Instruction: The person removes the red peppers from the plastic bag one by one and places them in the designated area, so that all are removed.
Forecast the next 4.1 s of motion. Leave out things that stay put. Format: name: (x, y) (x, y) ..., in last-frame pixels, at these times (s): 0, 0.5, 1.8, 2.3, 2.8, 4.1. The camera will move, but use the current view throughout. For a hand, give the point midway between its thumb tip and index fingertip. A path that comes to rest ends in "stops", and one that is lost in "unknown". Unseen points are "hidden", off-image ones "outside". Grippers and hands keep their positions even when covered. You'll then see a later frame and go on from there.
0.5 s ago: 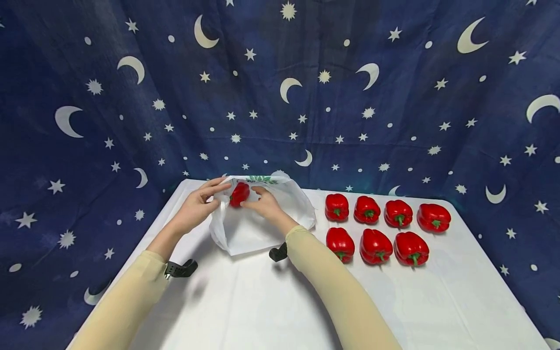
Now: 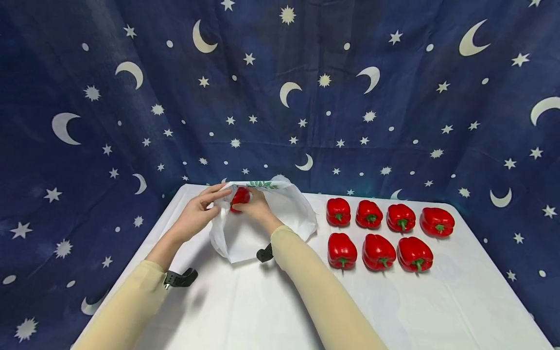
red bell pepper: (240, 199) (237, 198) (259, 220) (260, 221) (259, 221) (328, 215)
right hand: (240, 196) (236, 195) (261, 215) (261, 212) (259, 213) (332, 209)

